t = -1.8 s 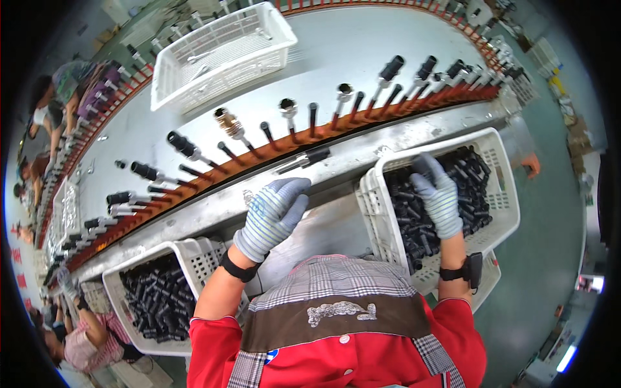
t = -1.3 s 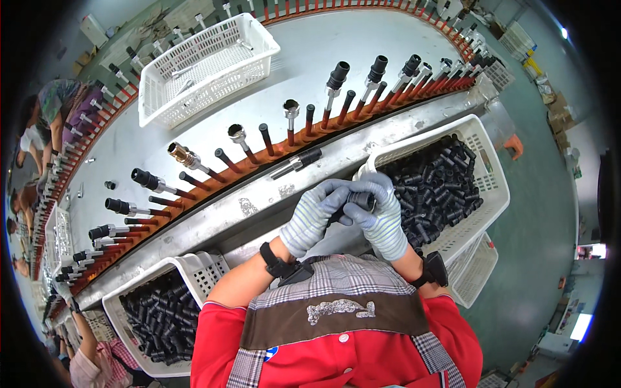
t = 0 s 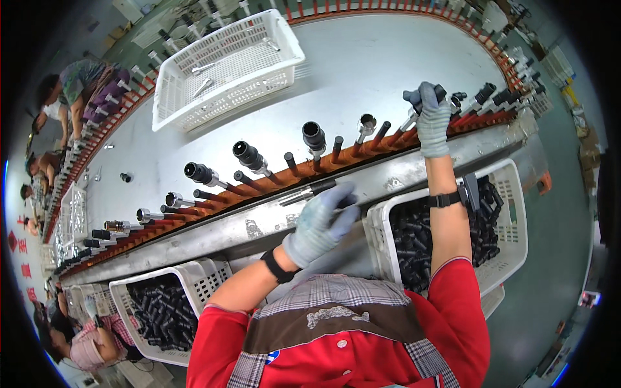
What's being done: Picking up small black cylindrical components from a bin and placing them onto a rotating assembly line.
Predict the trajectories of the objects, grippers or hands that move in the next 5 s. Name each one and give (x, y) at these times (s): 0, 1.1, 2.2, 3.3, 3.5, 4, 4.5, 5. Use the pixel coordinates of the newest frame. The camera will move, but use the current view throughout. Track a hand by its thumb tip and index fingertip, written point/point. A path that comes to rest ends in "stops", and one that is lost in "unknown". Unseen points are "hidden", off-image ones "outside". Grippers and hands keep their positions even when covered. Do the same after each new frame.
black cylindrical component: (425, 95) (305, 187) (261, 150) hidden hidden hidden hidden hidden
black cylindrical component: hidden hidden (455, 204) hidden hidden hidden (202, 164) (202, 164)
left hand: (356, 212)/(354, 187) (314, 175)/(303, 156) (358, 241)/(365, 226) (347, 160)/(348, 140) (359, 125)/(353, 119) (257, 137)/(258, 131) (289, 234)/(281, 215) (358, 296)/(358, 277)
right hand: (424, 86)/(421, 90) (322, 176)/(323, 153) (452, 213)/(454, 202) (347, 99)/(352, 99) (313, 106)/(317, 103) (239, 164)/(242, 150) (453, 208)/(463, 197) (451, 245)/(456, 237)

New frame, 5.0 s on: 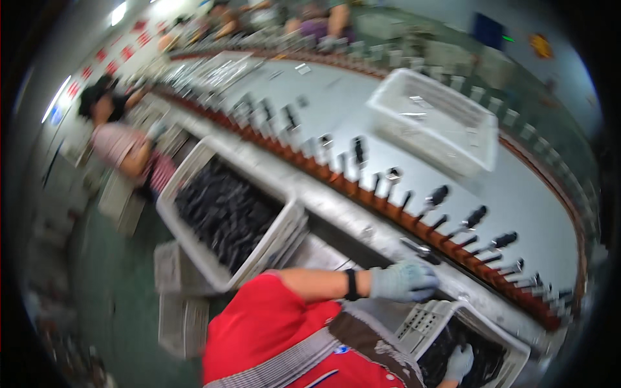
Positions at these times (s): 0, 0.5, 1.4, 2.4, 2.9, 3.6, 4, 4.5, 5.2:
black cylindrical component: hidden (439, 302) hidden (391, 171) (391, 171) hidden hidden hidden hidden
black cylindrical component: hidden hidden hidden hidden hidden (463, 292) (493, 225) (497, 199) (453, 178)
black cylindrical component: hidden hidden hidden hidden hidden hidden (446, 306) (458, 299) (439, 269)
left hand: (429, 299)/(440, 289) (419, 313)/(431, 305) (470, 228)/(474, 219) (407, 220)/(409, 199) (415, 285)/(420, 278) (440, 310)/(449, 305) (488, 244)/(487, 244) (496, 208)/(491, 211) (438, 185)/(436, 180)
right hand: (460, 348)/(464, 348) (428, 299)/(434, 293) (464, 216)/(473, 202) (483, 299)/(493, 295) (444, 348)/(447, 346) (461, 297)/(460, 294) (464, 291)/(465, 285) (471, 286)/(469, 281) (425, 169)/(433, 166)

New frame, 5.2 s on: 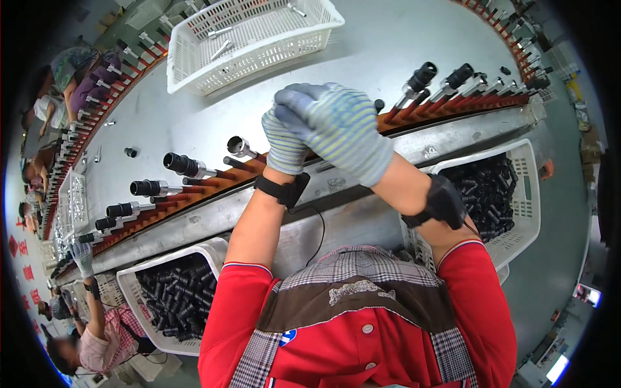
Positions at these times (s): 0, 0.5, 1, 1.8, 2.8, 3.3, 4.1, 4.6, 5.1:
black cylindrical component: (355, 113) (228, 229) (228, 229) (228, 229) hidden hidden hidden hidden hidden
black cylindrical component: (418, 199) (380, 196) (442, 190) (386, 69) (254, 124) (254, 124) hidden hidden hidden
black cylindrical component: hidden hidden hidden hidden hidden (498, 212) (512, 88) (439, 63) (324, 103)
black cylindrical component: hidden hidden hidden hidden hidden hidden (517, 213) (484, 185) (493, 224)
left hand: (316, 104)/(307, 101) (362, 225)/(334, 191) (458, 188)/(457, 180) (397, 64)/(390, 67) (328, 185)/(303, 163) (450, 210)/(465, 188) (466, 71)/(459, 75) (403, 73)/(395, 71) (316, 88)/(305, 86)
right hand: (282, 117)/(287, 99) (383, 149)/(364, 153) (455, 207)/(434, 192) (473, 154)/(448, 151) (447, 201)/(452, 197) (474, 200)/(464, 199) (491, 188)/(466, 198) (473, 182)/(455, 186) (489, 198)/(462, 191)

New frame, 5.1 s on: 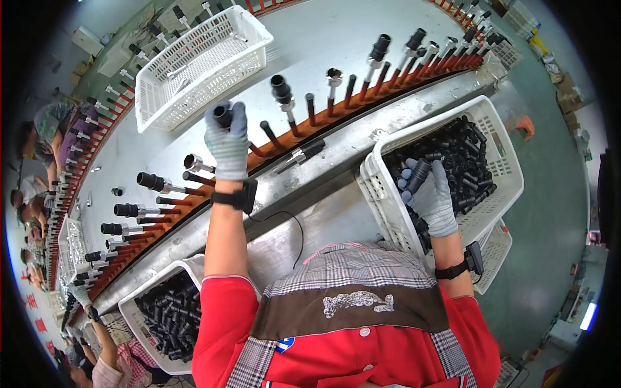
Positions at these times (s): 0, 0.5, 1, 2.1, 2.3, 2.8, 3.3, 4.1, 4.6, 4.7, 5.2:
black cylindrical component: (223, 116) (198, 151) (198, 151) hidden hidden hidden hidden hidden hidden hidden hidden
black cylindrical component: (419, 176) (446, 239) (444, 74) (285, 79) (259, 108) (179, 258) (179, 258) hidden hidden hidden hidden
black cylindrical component: hidden hidden hidden hidden (438, 192) (431, 286) (411, 213) (458, 26) (397, 21) (375, 23) (246, 95)
black cylindrical component: hidden hidden hidden hidden hidden hidden hidden (437, 157) (429, 138) (422, 132) hidden
left hand: (239, 106)/(231, 107) (392, 222)/(421, 198) (402, 90)/(397, 88) (286, 86)/(282, 84) (265, 98)/(261, 101) (336, 246)/(314, 228) (394, 194)/(391, 188) (423, 36)/(419, 39) (382, 39)/(381, 45) (368, 42)/(365, 46) (295, 81)/(287, 88)
right hand: (438, 161)/(410, 162) (405, 200)/(392, 206) (403, 195)/(407, 176) (405, 185)/(407, 186) (436, 186)/(426, 187) (434, 241)/(418, 237) (439, 220)/(430, 206) (421, 167)/(416, 157) (418, 156)/(414, 146) (414, 148)/(409, 141) (392, 180)/(390, 168)

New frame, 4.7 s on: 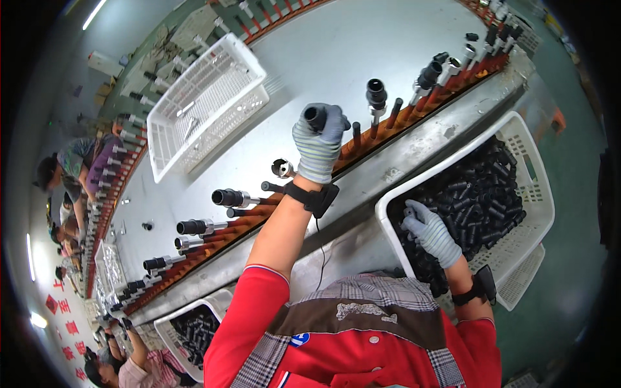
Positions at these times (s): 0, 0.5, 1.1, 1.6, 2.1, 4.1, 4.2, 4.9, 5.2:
black cylindrical component: (314, 117) (192, 246) (162, 302) (162, 302) (162, 302) hidden hidden hidden hidden
black cylindrical component: (409, 213) hidden hidden (308, 328) (235, 224) (164, 282) (164, 282) hidden hidden
black cylindrical component: hidden hidden hidden hidden hidden hidden hidden (183, 307) (170, 271)
left hand: (338, 107)/(338, 112) (257, 179)/(253, 183) (308, 340)/(303, 331) (333, 303)/(333, 279) (268, 173)/(278, 174) (297, 284)/(293, 273) (308, 285)/(305, 274) (217, 238)/(220, 230) (201, 218)/(205, 217)
right hand: (407, 220)/(406, 205) (375, 260)/(379, 240) (323, 320)/(300, 316) (321, 312)/(319, 297) (378, 281)/(371, 269) (400, 227)/(409, 208) (401, 227)/(409, 209) (331, 299)/(328, 278) (287, 287)/(285, 273)

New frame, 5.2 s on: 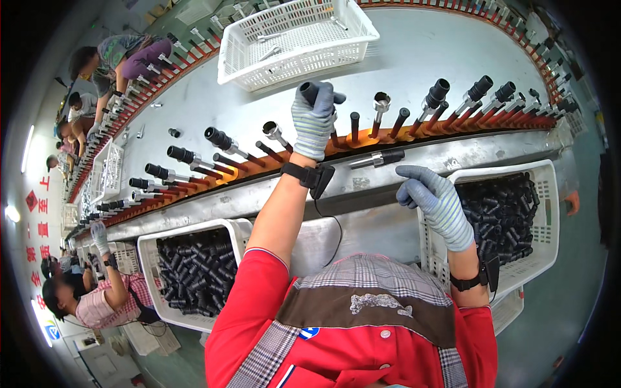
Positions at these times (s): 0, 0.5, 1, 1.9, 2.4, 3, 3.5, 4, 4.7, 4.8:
black cylindrical component: (310, 92) (241, 110) (216, 128) (177, 164) hidden hidden hidden hidden hidden hidden
black cylindrical component: hidden hidden hidden (490, 185) (390, 132) (304, 83) (244, 102) (188, 159) stops
black cylindrical component: hidden hidden hidden hidden hidden hidden hidden hidden (466, 211) (449, 207)
left hand: (330, 85)/(328, 89) (278, 113)/(281, 111) (227, 120)/(228, 121) (420, 203)/(424, 182) (394, 120)/(394, 121) (342, 88)/(337, 90) (275, 107)/(263, 98) (235, 137)/(207, 132) (461, 222)/(475, 182) (444, 215)/(450, 183)
right hand: (409, 181)/(399, 173) (238, 119)/(247, 112) (266, 166)/(266, 138) (492, 179)/(486, 174) (423, 183)/(415, 178) (355, 109)/(359, 95) (241, 107)/(251, 103) (499, 177)/(499, 177) (462, 209)/(462, 200) (458, 211)/(453, 197)

